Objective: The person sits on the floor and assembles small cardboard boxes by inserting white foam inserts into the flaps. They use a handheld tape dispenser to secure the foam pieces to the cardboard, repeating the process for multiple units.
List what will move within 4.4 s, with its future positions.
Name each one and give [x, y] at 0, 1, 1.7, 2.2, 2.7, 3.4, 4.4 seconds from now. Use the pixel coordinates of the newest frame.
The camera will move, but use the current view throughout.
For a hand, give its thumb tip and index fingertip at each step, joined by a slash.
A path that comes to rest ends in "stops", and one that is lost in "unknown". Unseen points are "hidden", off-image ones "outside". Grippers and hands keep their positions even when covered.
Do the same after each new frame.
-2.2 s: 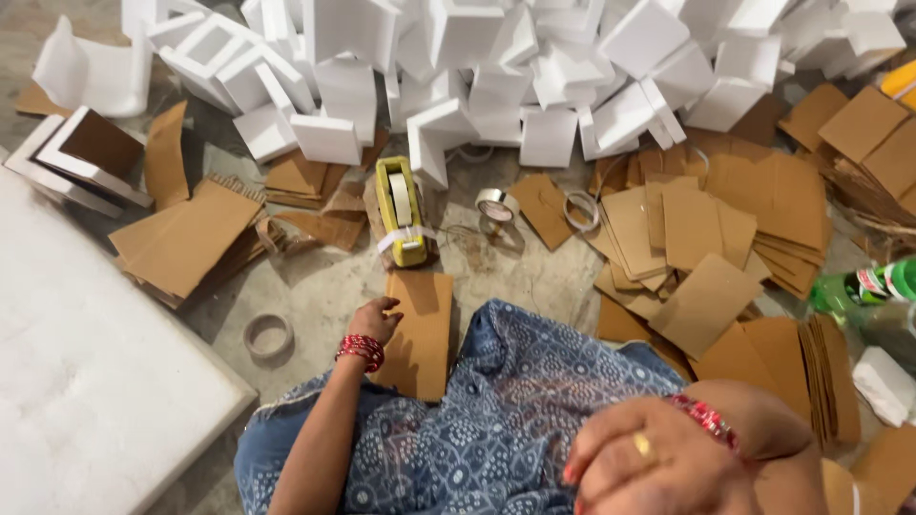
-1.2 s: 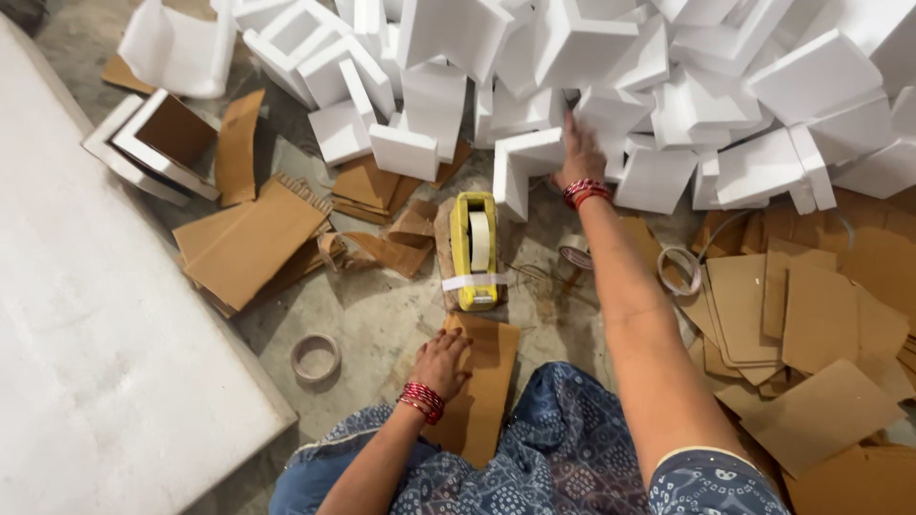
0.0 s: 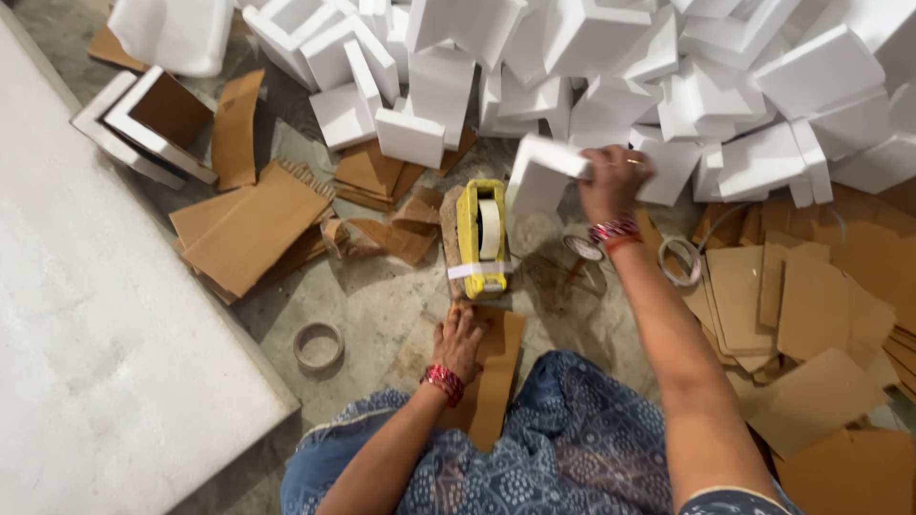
white L-shaped foam piece: [541, 169] [585, 400] [592, 395] [529, 407] [503, 400] [486, 392] [486, 383]
brown cardboard sheet: [484, 372] [484, 372] [476, 372] [486, 349] [480, 334] [488, 345] [475, 370]
left hand: [479, 368]/[485, 325] [505, 358]/[518, 311] [474, 337]/[479, 304] [469, 317]/[461, 298] [462, 315]/[461, 298] [466, 329]/[480, 323] [471, 367]/[458, 340]
right hand: [579, 175]/[585, 155] [606, 366]/[591, 351] [619, 364]/[606, 348] [556, 401]/[538, 388] [512, 394]/[496, 391] [496, 367]/[466, 347] [477, 359]/[453, 338]

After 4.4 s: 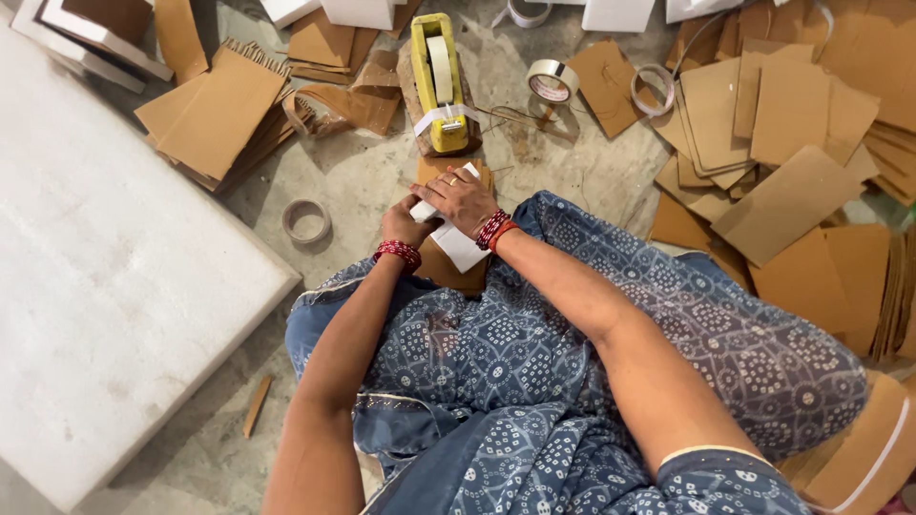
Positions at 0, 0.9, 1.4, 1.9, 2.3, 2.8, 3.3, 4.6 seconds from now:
white L-shaped foam piece: [454, 229] [445, 224] [441, 220] [449, 222] [444, 217] [453, 214] [435, 236] [461, 180]
brown cardboard sheet: [439, 215] [437, 195] hidden hidden hidden hidden hidden hidden
tan creased cardboard sheet: [786, 205] [786, 205] [786, 205] [786, 205] [786, 199] [914, 127] [471, 206] [462, 222]
left hand: [439, 220]/[423, 198] [430, 227]/[418, 207] [429, 217]/[420, 190] [426, 204]/[437, 178] [421, 198]/[435, 174] [429, 197]/[439, 172] [439, 183]/[440, 175] [441, 195]/[440, 174]
right hand: [436, 199]/[409, 181] [467, 203]/[466, 175] [457, 201]/[468, 181] [551, 164]/[549, 166] [740, 186]/[810, 192] [888, 155]/outside [498, 210]/[490, 192] [473, 202]/[478, 159]

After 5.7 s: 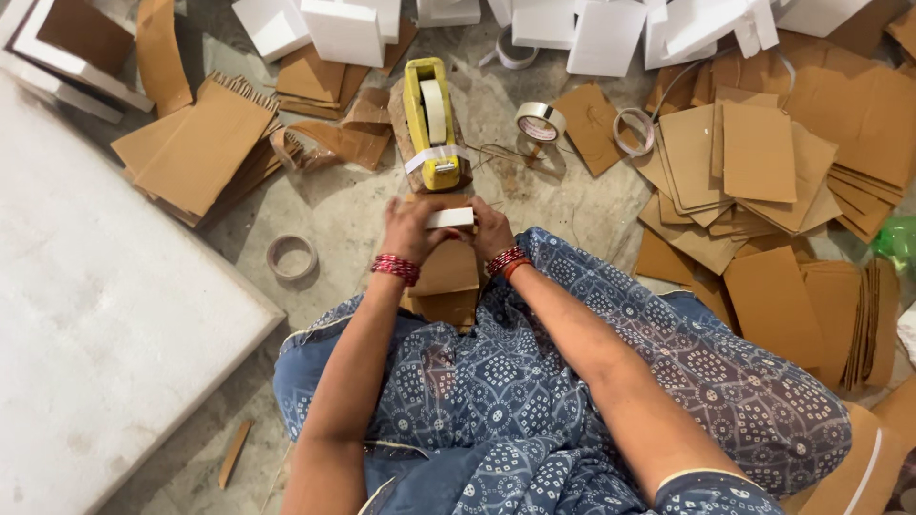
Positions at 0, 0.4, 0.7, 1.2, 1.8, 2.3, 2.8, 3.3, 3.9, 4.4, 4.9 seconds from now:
white L-shaped foam piece: [451, 219] [449, 216] [445, 218] [454, 222] [456, 224] [454, 232] [455, 223] [456, 219] [454, 220] [462, 212] [468, 211]
left hand: [450, 234]/[439, 207] [445, 233]/[443, 209] [442, 232]/[441, 209] [451, 235]/[448, 216] [451, 236]/[450, 217] [448, 244]/[446, 221] [448, 237]/[442, 216] [450, 231]/[441, 212] [426, 236]/[424, 212] [448, 227]/[440, 200] [448, 229]/[443, 204]
right hand: [450, 231]/[466, 209] [456, 151]/[459, 150] [440, 161]/[447, 165] [464, 244]/[465, 243] [467, 240]/[470, 237] [477, 216]/[478, 211] [443, 181]/[450, 191] [458, 204]/[465, 205] [459, 232]/[473, 204] [461, 152]/[464, 148] [462, 226]/[462, 232]

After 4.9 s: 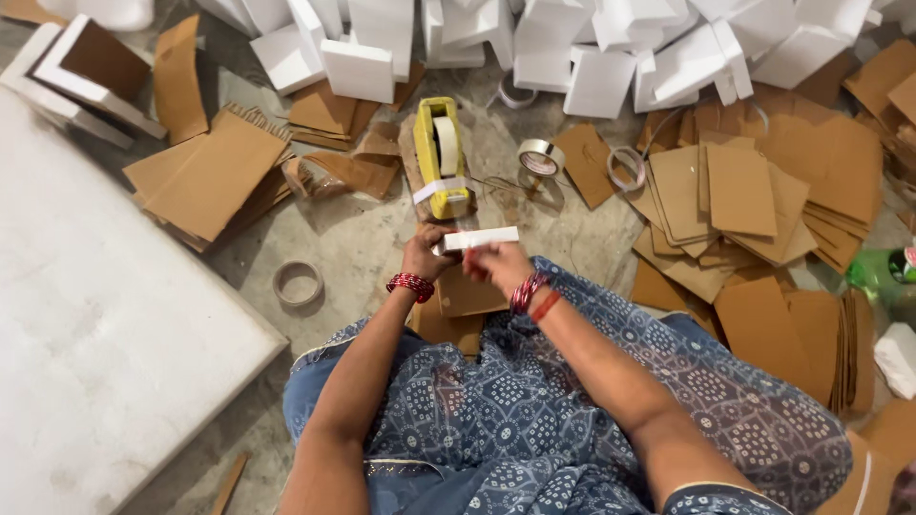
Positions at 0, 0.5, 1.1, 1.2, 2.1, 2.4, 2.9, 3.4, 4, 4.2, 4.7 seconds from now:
white L-shaped foam piece: [478, 239] [479, 246] [476, 258] [474, 259] [472, 258] [453, 262] [465, 223] [447, 253] [445, 241] [437, 243] [429, 242]
tan creased cardboard sheet: [469, 285] [469, 290] [477, 296] [476, 298] [479, 294] [464, 310] [459, 265] [456, 296] [448, 286] stops
left hand: [458, 256]/[454, 232] [452, 273]/[456, 239] [468, 275]/[462, 254] [466, 276]/[460, 253] [455, 268]/[465, 242] [454, 267]/[449, 255] [444, 263]/[433, 253] [439, 264]/[443, 240] [445, 254]/[447, 231] [431, 253]/[427, 224] [426, 254]/[424, 228]
right hand: [473, 253]/[471, 259] [464, 273]/[460, 253] [476, 222]/[477, 221] [464, 217]/[465, 219] [477, 232]/[485, 233] [447, 284]/[451, 254] [475, 245]/[492, 223] [460, 272]/[461, 224] [457, 254]/[450, 222] [460, 253]/[452, 227] [437, 230]/[439, 226]

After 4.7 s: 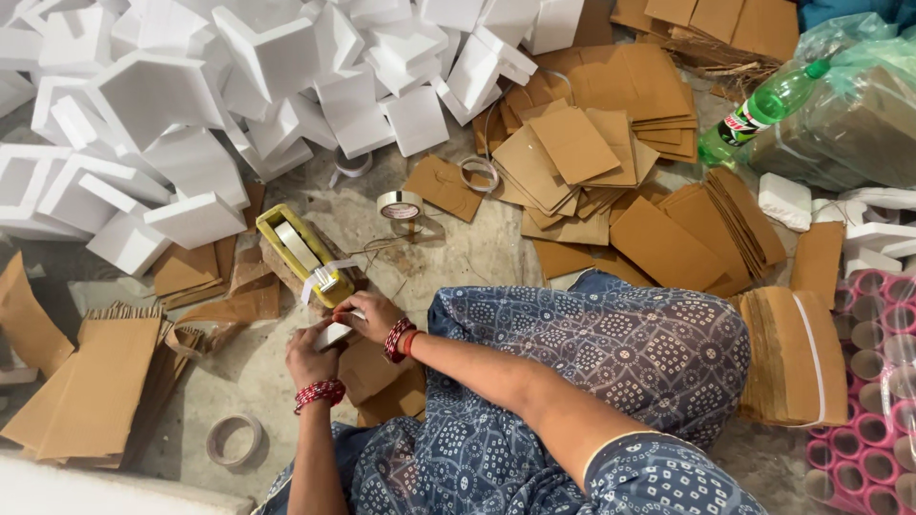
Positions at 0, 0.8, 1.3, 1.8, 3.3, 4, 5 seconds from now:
white L-shaped foam piece: [336, 332] [345, 323] [368, 316] [366, 314] [367, 320] [368, 318] [376, 328]
tan creased cardboard sheet: [369, 365] [371, 360] [383, 352] [385, 350] [384, 354] [383, 354] [397, 363]
left hand: [343, 343]/[328, 322] [343, 334]/[336, 316] [364, 335]/[356, 309] [358, 336]/[354, 310] [355, 343]/[353, 317] [357, 340]/[352, 320] [370, 347]/[352, 326]
right hand: [335, 320]/[338, 313] [346, 330]/[335, 316] [339, 263]/[353, 266] [379, 309]/[389, 307] [343, 287]/[351, 292] [383, 298]/[379, 284] [353, 267]/[352, 266]

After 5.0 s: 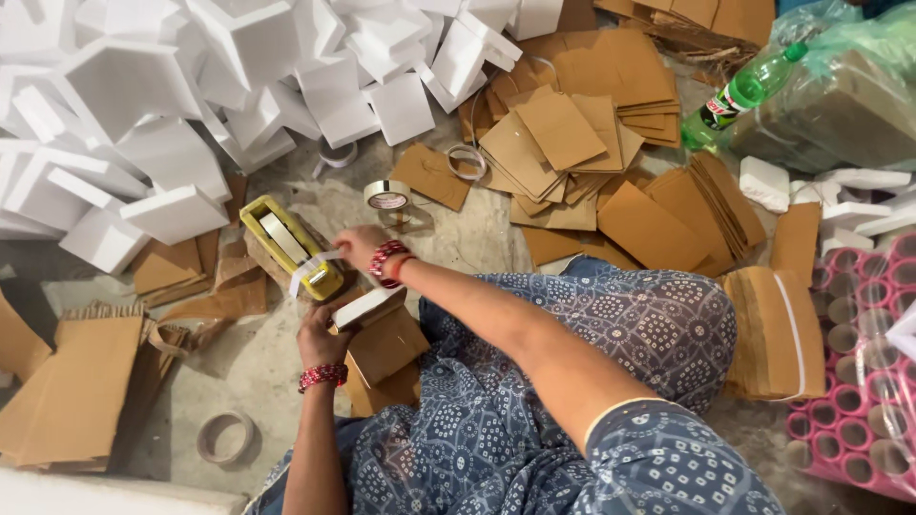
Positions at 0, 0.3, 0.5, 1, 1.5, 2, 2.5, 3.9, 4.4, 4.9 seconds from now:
white L-shaped foam piece: [364, 306] [361, 307] [361, 302] [372, 282] [372, 284] [376, 288] [364, 299] [365, 300] [361, 272] [384, 286]
tan creased cardboard sheet: [384, 340] [390, 341] [388, 336] [385, 326] [384, 325] [388, 331] [391, 329] [400, 326] [376, 304] [394, 307]
left hand: [358, 324]/[340, 303] [362, 326]/[344, 305] [364, 322]/[348, 305] [357, 309]/[343, 290] [362, 307]/[348, 290] [363, 311]/[349, 292] [366, 311]/[350, 300] [361, 310]/[357, 299] [357, 308]/[344, 297] [364, 302]/[353, 280]
right hand: [342, 246]/[341, 244] [311, 264]/[329, 264] [310, 260]/[326, 257] [369, 310]/[369, 313] [379, 321]/[379, 322] [374, 315]/[368, 312] [350, 276]/[357, 276] [345, 295]/[343, 278] [395, 286]/[401, 256] [339, 237]/[347, 237]

